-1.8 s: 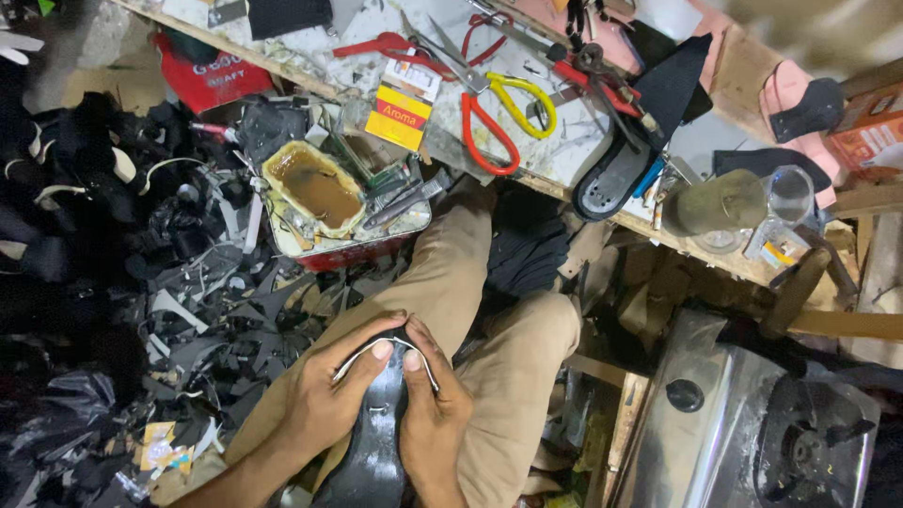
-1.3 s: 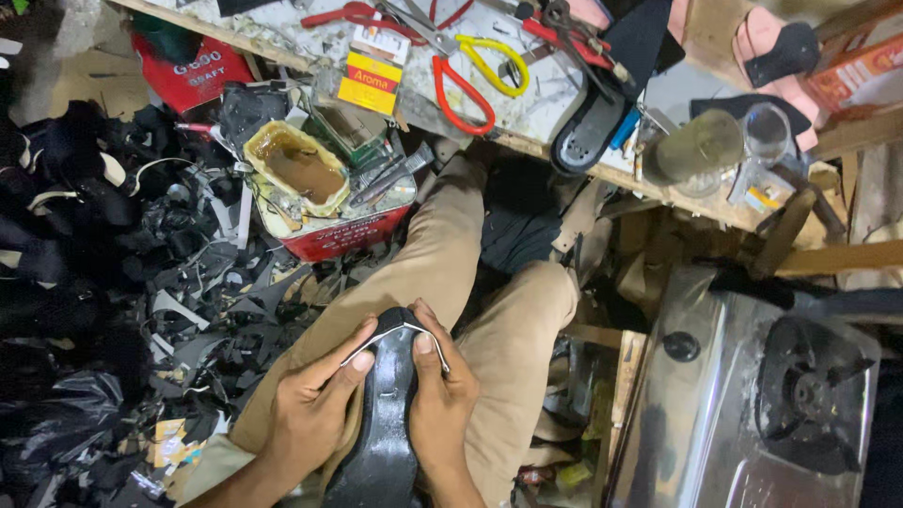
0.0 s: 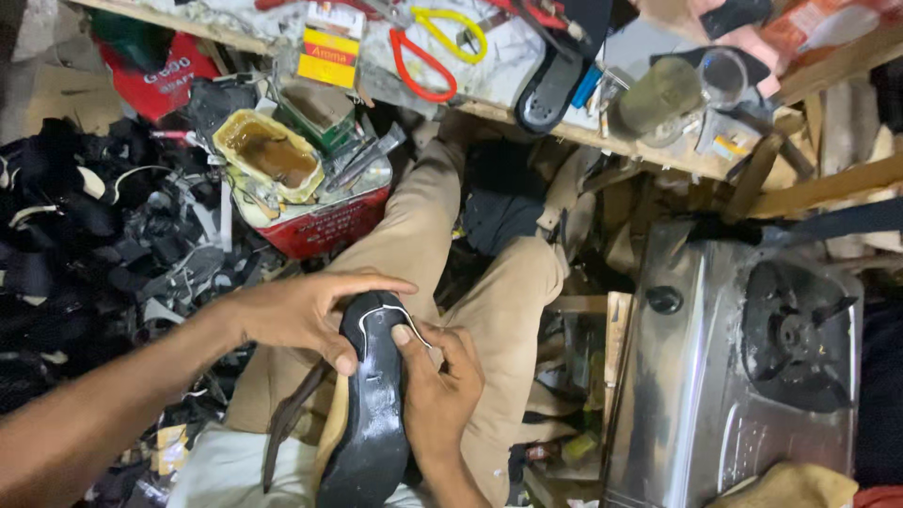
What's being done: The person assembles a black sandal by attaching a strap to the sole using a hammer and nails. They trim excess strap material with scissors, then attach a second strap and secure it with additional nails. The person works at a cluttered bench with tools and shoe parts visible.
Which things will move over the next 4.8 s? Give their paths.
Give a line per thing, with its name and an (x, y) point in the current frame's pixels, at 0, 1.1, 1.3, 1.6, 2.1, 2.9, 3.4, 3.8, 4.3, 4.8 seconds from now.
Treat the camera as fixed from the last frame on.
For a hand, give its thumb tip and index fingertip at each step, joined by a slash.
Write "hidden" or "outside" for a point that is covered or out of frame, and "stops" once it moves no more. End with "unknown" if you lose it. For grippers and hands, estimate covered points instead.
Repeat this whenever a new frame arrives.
wooden shoe last with black sole: (370, 402) (451, 280) (453, 284) (449, 288) (440, 288) (439, 287) (445, 280) (451, 281) (462, 285) (454, 284)
hammer with black-wrapped handle: (289, 423) (289, 423) (289, 423) (289, 423) (289, 423) (289, 423) (318, 448) (487, 311) (480, 337) (389, 393)
left hand: (350, 384)/(412, 292) (414, 287)/(439, 232) (418, 300)/(445, 240) (421, 305)/(442, 246) (420, 305)/(431, 247) (420, 305)/(433, 255) (409, 289)/(414, 237) (420, 291)/(427, 240) (419, 305)/(431, 244) (404, 299)/(417, 229)
right hand: (401, 337)/(410, 329) (433, 287)/(440, 254) (433, 291)/(436, 283) (429, 283)/(455, 279) (436, 275)/(441, 257) (443, 293)/(438, 272) (333, 424)/(341, 381) (485, 310)/(462, 315) (470, 320)/(444, 324) (401, 397)/(404, 347)

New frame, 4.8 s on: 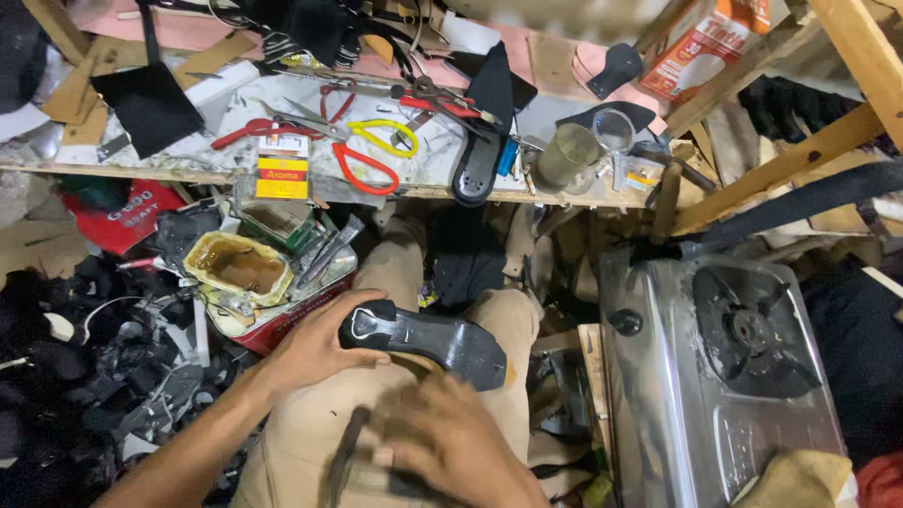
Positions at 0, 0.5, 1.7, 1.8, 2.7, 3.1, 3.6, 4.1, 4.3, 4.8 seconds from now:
wooden shoe last with black sole: (423, 340) (421, 330) (418, 333) (417, 332) (430, 340) (430, 335) (444, 338) (443, 340) (439, 338) (433, 338)
hammer with black-wrapped handle: (378, 459) (374, 484) (374, 484) (374, 484) (362, 481) (449, 327) (439, 375) (420, 388) (444, 379) (466, 346)
left hand: (380, 365)/(380, 297) (370, 324)/(384, 282) (381, 327)/(383, 294) (376, 326)/(376, 289) (394, 355)/(398, 300) (406, 360)/(402, 303) (405, 365)/(408, 305) (395, 367)/(401, 306) (399, 359)/(399, 306) (401, 364)/(392, 308)
right hand: (390, 459)/(385, 410) (396, 359)/(406, 290) (388, 350)/(404, 291) (389, 351)/(405, 293) (363, 477)/(362, 444) (435, 334)/(441, 344) (433, 392)/(426, 357) (414, 401)/(419, 379) (416, 371)/(404, 340) (447, 340)/(445, 349)

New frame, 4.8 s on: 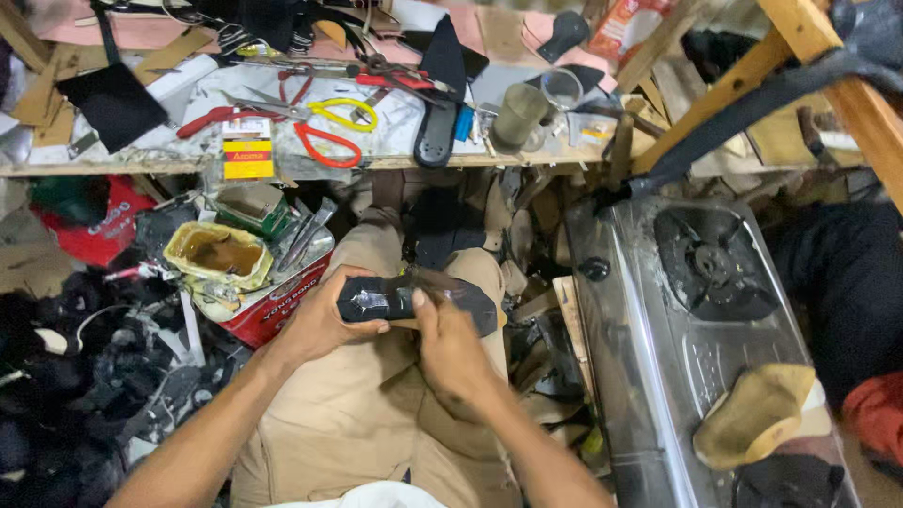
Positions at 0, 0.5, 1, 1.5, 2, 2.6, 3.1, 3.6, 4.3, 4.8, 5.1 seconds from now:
wooden shoe last with black sole: (413, 302) (421, 303) (433, 279) (351, 356) (343, 356) (357, 386) (388, 313) (366, 310) (371, 310) (357, 308) (357, 306)
hammer with black-wrapped handle: (437, 294) (415, 353) (341, 434) hidden hidden hidden (377, 466) stops
left hand: (385, 329)/(370, 278) (375, 332)/(373, 278) (417, 309)/(406, 247) (290, 336)/(332, 306) (322, 328)/(335, 318) (330, 373)/(352, 344) (425, 365)/(447, 288) (441, 354)/(446, 297) (437, 352)/(444, 300) (426, 356)/(442, 302) (435, 354)/(436, 299)
right hand: (421, 294)/(423, 307) (396, 353)/(404, 367) (394, 424)/(392, 407) (368, 285)/(368, 267) (343, 322)/(359, 284) (370, 366)/(381, 313) (477, 333)/(474, 315) (460, 340)/(466, 319) (397, 438)/(396, 414) (447, 337)/(447, 317) (437, 326)/(439, 314)

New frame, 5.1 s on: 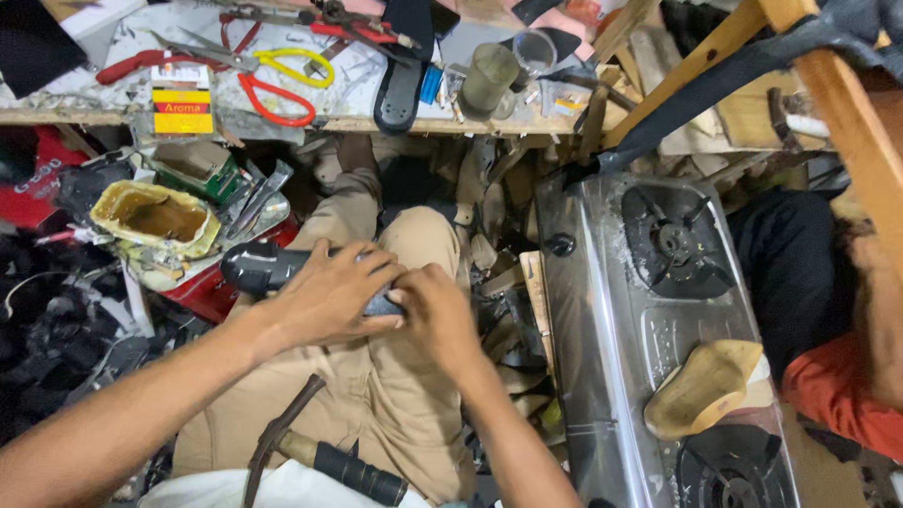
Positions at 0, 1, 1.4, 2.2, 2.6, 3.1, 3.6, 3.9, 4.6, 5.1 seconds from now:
wooden shoe last with black sole: (313, 278) (332, 282) (326, 281) (338, 281) (339, 277) (342, 280) (354, 277) (354, 282) (336, 299) (350, 312)
hammer with black-wrapped handle: (316, 456) (344, 436) (480, 385) (321, 404) stops
left hand: (395, 329)/(398, 272) (406, 327)/(412, 270) (406, 325)/(408, 271) (412, 322)/(416, 265) (417, 326)/(424, 270) (425, 327)/(430, 268) (429, 326)/(434, 272) (428, 330)/(434, 276) (414, 356)/(434, 309) (439, 328)/(452, 310)
right hand: (398, 301)/(401, 289) (334, 448)/(338, 420) (466, 382)/(441, 378) (405, 380)/(410, 354) (427, 295)/(435, 290) (441, 298)/(448, 293) (443, 297)/(450, 300) (446, 308)/(455, 313) (425, 175)/(426, 172) (328, 38)/(324, 33)

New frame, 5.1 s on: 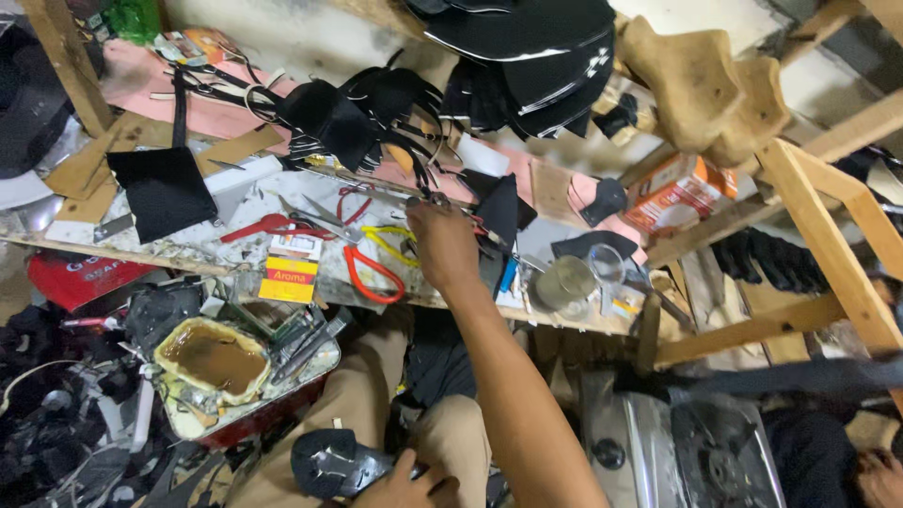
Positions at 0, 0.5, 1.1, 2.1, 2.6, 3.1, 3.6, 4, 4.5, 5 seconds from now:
wooden shoe last with black sole: (360, 473) (366, 472) (368, 472) hidden hidden (334, 478) (361, 479) (360, 477) (357, 470) (357, 468)
small metal nail: hidden hidden hidden hidden hidden hidden (502, 448) (451, 503) (452, 491) (436, 493)
left hand: outside/(468, 491) (465, 481)/(474, 465) (469, 452)/(474, 440) unknown
right hand: (415, 219)/(412, 213) (396, 226)/(393, 226) (399, 215)/(403, 205) (442, 255)/(436, 246) (441, 246)/(430, 231) (437, 232)/(443, 223) (510, 453)/(513, 431) outside/(458, 505) outside/(451, 496) (439, 502)/(442, 501)

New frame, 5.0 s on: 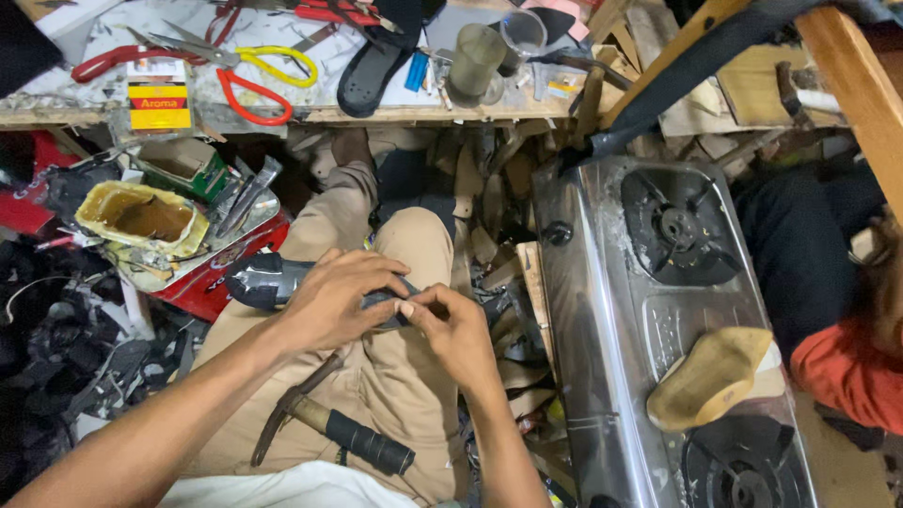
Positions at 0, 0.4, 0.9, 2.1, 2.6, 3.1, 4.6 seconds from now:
wooden shoe last with black sole: (313, 289) (322, 295) (315, 291) (315, 286) (312, 288) (322, 287) (297, 232)
hammer with black-wrapped handle: (329, 423) (329, 423) (329, 423) (468, 374) (465, 361) (475, 367) (257, 406)
left hand: (397, 315)/(402, 292) (397, 314)/(400, 302) (389, 314)/(391, 302) (384, 313)/(388, 303) (386, 315)/(390, 303) (391, 311)/(394, 286) (371, 231)/(376, 211)
right hand: (406, 308)/(412, 309) (408, 327)/(425, 298) (398, 357)/(409, 333) (466, 394)/(474, 353) (463, 376)/(469, 340) (465, 379)/(466, 342) (345, 403)/(353, 366)

